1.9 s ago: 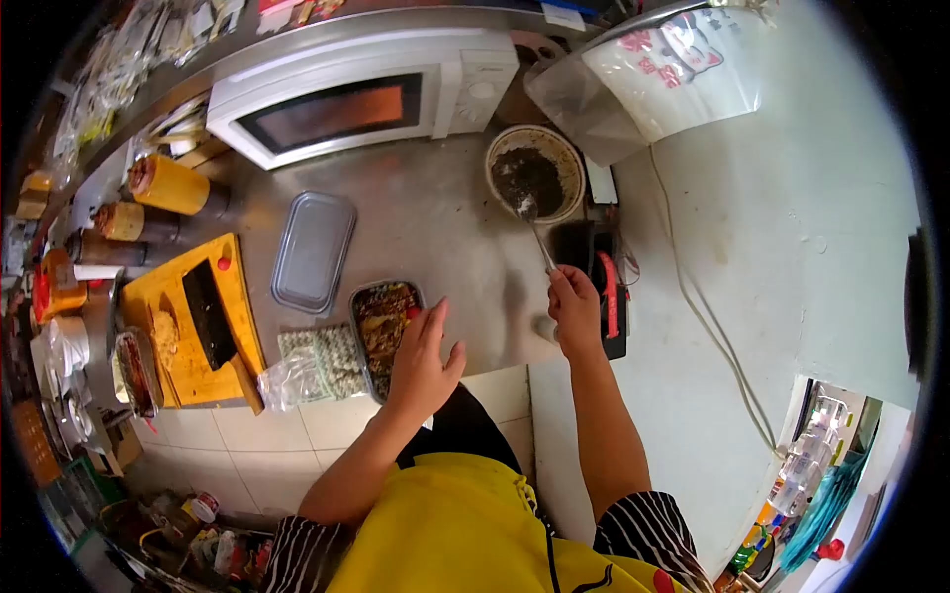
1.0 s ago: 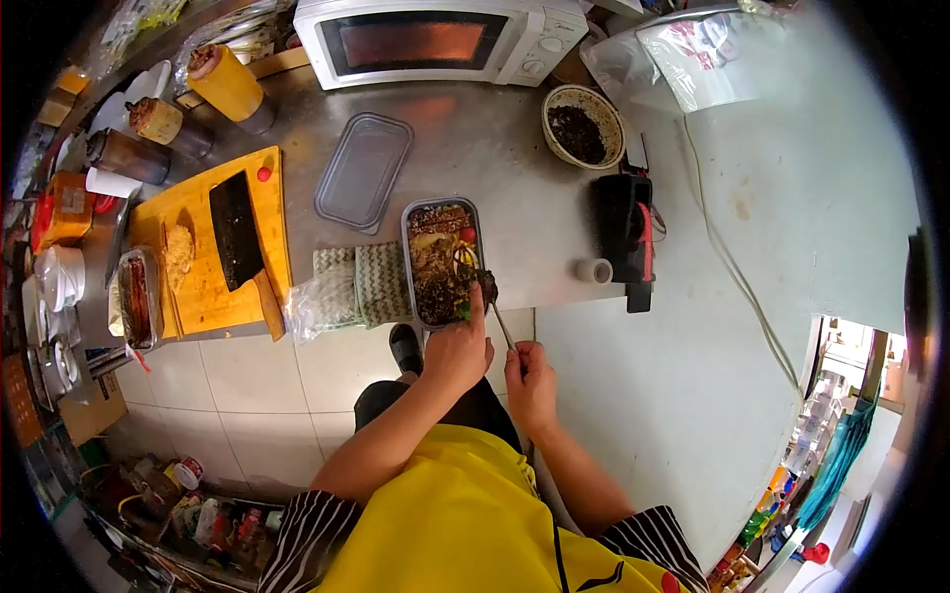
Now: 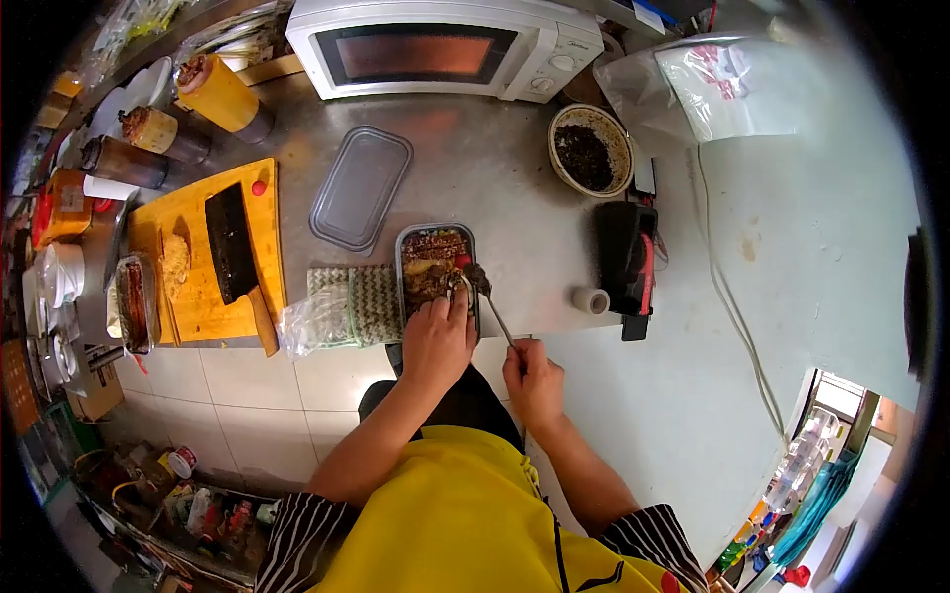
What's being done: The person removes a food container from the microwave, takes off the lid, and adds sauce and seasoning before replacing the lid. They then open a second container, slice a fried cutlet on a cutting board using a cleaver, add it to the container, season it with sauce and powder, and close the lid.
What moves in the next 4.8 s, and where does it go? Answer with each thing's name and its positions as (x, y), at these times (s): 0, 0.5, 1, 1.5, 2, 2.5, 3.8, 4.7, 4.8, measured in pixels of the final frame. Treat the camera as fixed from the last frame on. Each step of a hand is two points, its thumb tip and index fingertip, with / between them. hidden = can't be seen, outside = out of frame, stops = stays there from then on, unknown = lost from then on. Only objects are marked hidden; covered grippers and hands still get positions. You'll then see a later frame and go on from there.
metal spoon: (491, 304) (588, 181) (588, 172) stops
gray food container with sauced meal: (435, 279) (435, 279) (435, 279) (435, 279) (435, 279) (439, 287) (444, 277) (356, 211) (340, 203)
gray plastic lid: (361, 188) (361, 188) (361, 188) (362, 196) (435, 297) (439, 287) (445, 276) (356, 208) (340, 200)
left hand: (467, 322)/(462, 294) (479, 291)/(472, 271) (385, 331)/(373, 302) (373, 348)/(361, 335) (425, 351)/(388, 319) (465, 342)/(399, 306) (483, 275)/(426, 207) (311, 250)/(313, 239) (296, 242)/(298, 229)
right hand: (510, 352)/(519, 349) (603, 193)/(594, 209) (426, 192)/(426, 189) (414, 208)/(403, 198) (477, 308)/(477, 310) (482, 298)/(487, 290) (461, 213)/(465, 219) (395, 235)/(395, 224) (378, 222)/(381, 215)

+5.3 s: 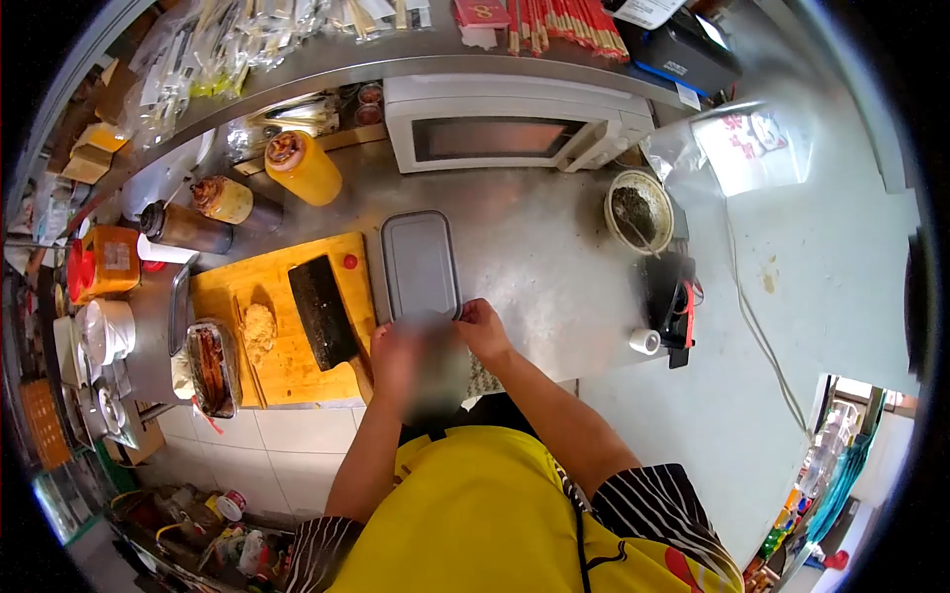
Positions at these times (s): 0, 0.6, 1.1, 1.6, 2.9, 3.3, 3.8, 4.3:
green checked cloth: (469, 371) (481, 352) (552, 243) (524, 349) (450, 374) (439, 373) stops
left hand: (410, 332)/(409, 323) (483, 366)/(482, 357) (554, 260)/(552, 247) (556, 340)/(552, 331) (461, 406)/(447, 394) outside unknown
right hand: (451, 322)/(458, 311) (502, 377)/(496, 362) (570, 258)/(565, 241) (564, 349)/(559, 335) (567, 445)/(566, 440) (566, 428)/(571, 426) (554, 368)/(554, 365) (502, 431)/(507, 423)

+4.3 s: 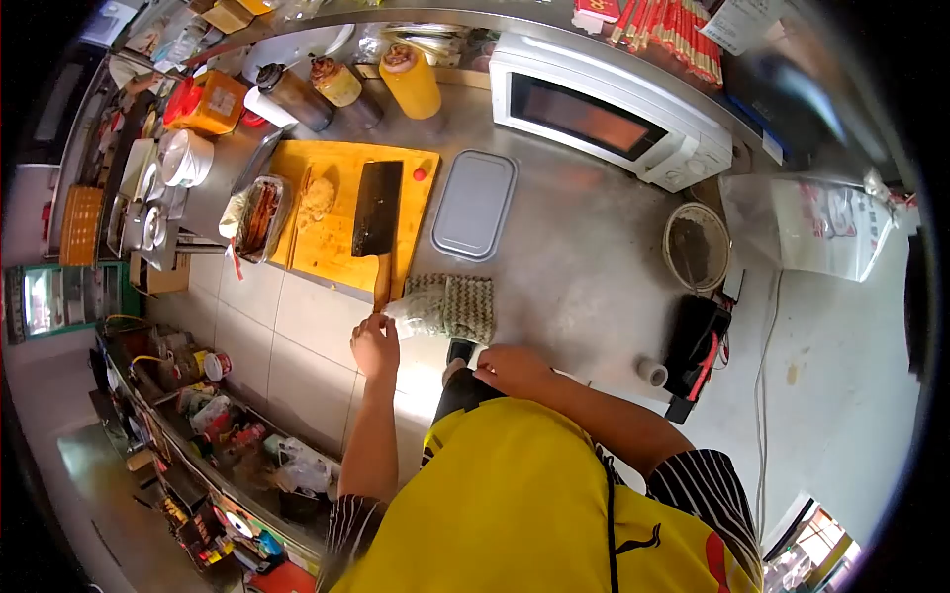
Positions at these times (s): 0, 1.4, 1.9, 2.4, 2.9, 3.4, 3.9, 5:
cleaver with wooden handle: (377, 224) (377, 224) (375, 228) (371, 232) (378, 240) (372, 240) (368, 233) (345, 218)
fried cutlet: (316, 200) (316, 200) (326, 202) (334, 216) (335, 214) (351, 224) stops
left hand: (391, 322)/(385, 323) (330, 226)/(346, 219) (319, 220)/(312, 202) (328, 224)/(321, 197) (328, 236)/(331, 223) (322, 199)/(321, 187) (343, 245)/(336, 206) (331, 244)/(323, 220)
right hand: (477, 374)/(486, 372) (311, 330)/(327, 318) (367, 281)/(390, 275) (377, 293)/(387, 295) (386, 299)/(402, 305) (382, 299)/(396, 303) (379, 292)/(399, 295) (361, 266)/(382, 272)

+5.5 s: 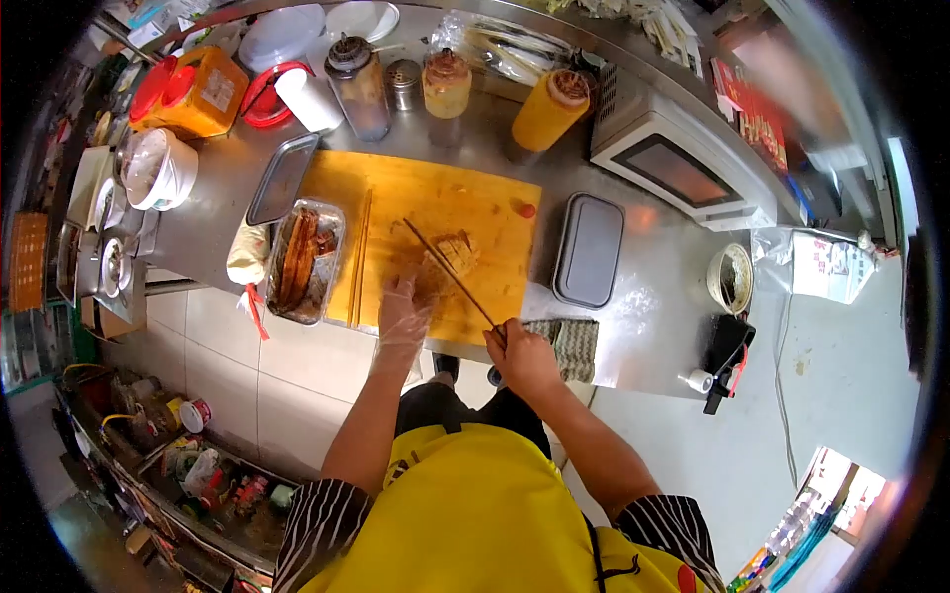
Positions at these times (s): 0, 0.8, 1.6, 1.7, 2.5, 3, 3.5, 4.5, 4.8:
cleaver with wooden handle: (453, 276) (430, 289) (507, 293) (503, 288) (496, 280) stops
white microwave door: (675, 173) (675, 173) (675, 173) (675, 173) (675, 173) (675, 173) (686, 176) (655, 225) (655, 225)
left hand: (432, 302)/(415, 272) (412, 304)/(403, 292) (419, 272)/(478, 243) (424, 286)/(473, 239) (448, 299)/(478, 228) (485, 295)/(467, 268) (606, 388)/(606, 397) (696, 353)/(693, 365) (698, 349)/(693, 362)
right hand: (486, 338)/(508, 338) (472, 343)/(494, 342) (517, 340)/(517, 355) (515, 335)/(517, 350) (511, 346)/(516, 334) (700, 281)/(696, 286) (721, 230)/(723, 238) (690, 131)/(685, 128) (694, 212)/(681, 208)

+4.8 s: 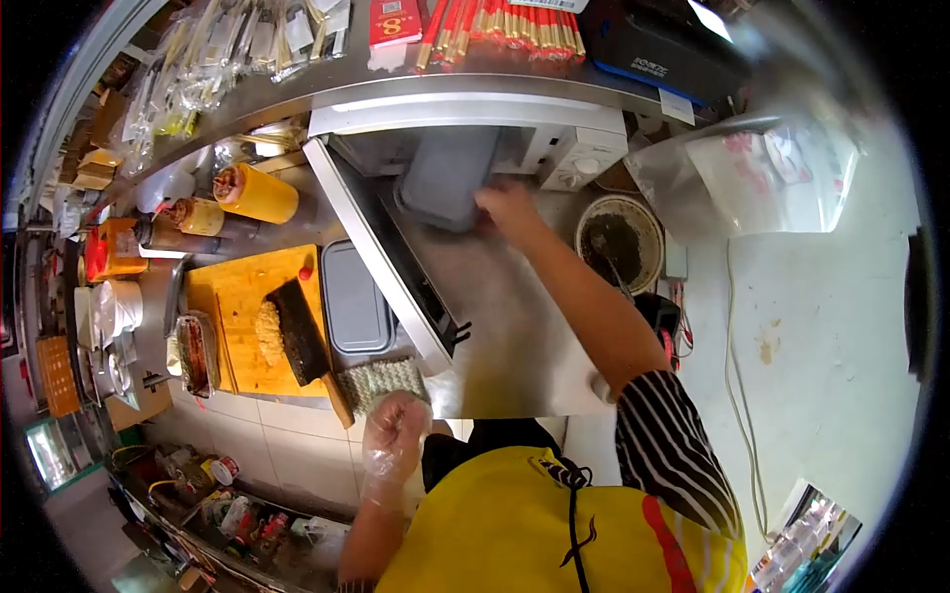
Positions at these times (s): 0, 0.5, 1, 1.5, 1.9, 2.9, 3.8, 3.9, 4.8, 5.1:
white microwave door: (380, 252) (401, 238) (440, 178) stops
gray food container with rice, egg and meat: (447, 182) (516, 367) (493, 364) stops
gray plastic lid: (447, 178) (515, 364) (493, 359) (495, 358) (495, 360) (503, 355) (510, 350) stops
left hand: (418, 405)/(420, 420) (464, 345)/(463, 357) (441, 418)/(443, 434) (434, 406)/(437, 421) (434, 405)/(434, 421) (425, 429)/(425, 444) (456, 428)/(459, 431) (459, 424)/(460, 424) (446, 426)/(447, 421) (454, 413)/(459, 414)
right hand: (477, 194)/(473, 194) (547, 403)/(551, 394) (542, 325)/(545, 321) (538, 326)/(541, 319) (530, 323)/(526, 316) (479, 434)/(477, 436) (485, 431)/(488, 435) stops

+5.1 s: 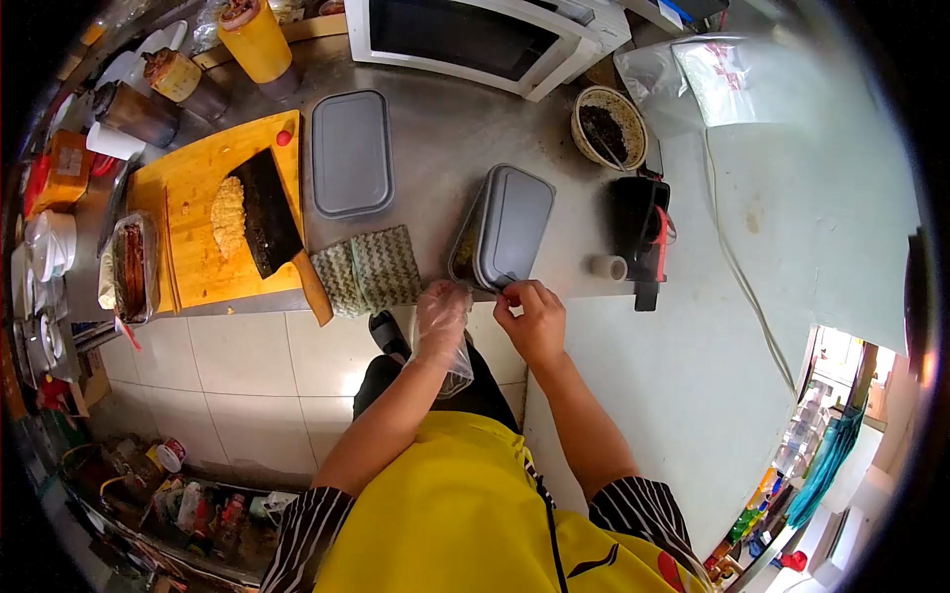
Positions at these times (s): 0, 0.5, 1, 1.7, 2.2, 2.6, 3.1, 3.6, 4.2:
cleaver with wooden handle: (273, 227) (273, 227) (273, 227) (273, 227) (273, 227) (269, 224) (267, 227) (373, 237) (512, 249)
fried cutlet: (227, 216) (227, 216) (227, 216) (227, 216) (227, 216) (229, 215) (230, 211) (335, 212) (480, 217)
gray food container with rice, egg and meat: (496, 233) (489, 237) (494, 212) (482, 195) stops
gray plastic lid: (515, 227) (583, 190) (586, 248) (567, 238) stops
left hand: (460, 287)/(462, 292) (436, 275)/(431, 278) (450, 186)/(437, 181) (502, 128)/(499, 116) (220, 272)/(197, 217) (218, 254)/(218, 178) (222, 249)/(221, 176) (335, 265)/(321, 158) (476, 261)/(490, 180)
right hand: (504, 298)/(511, 297) (645, 196)/(647, 204) (644, 219)/(641, 225) (537, 243)/(535, 238) (311, 307)/(326, 267) (288, 289)/(306, 273) (283, 293)/(297, 288) (396, 329)/(406, 325) (513, 326)/(518, 326)

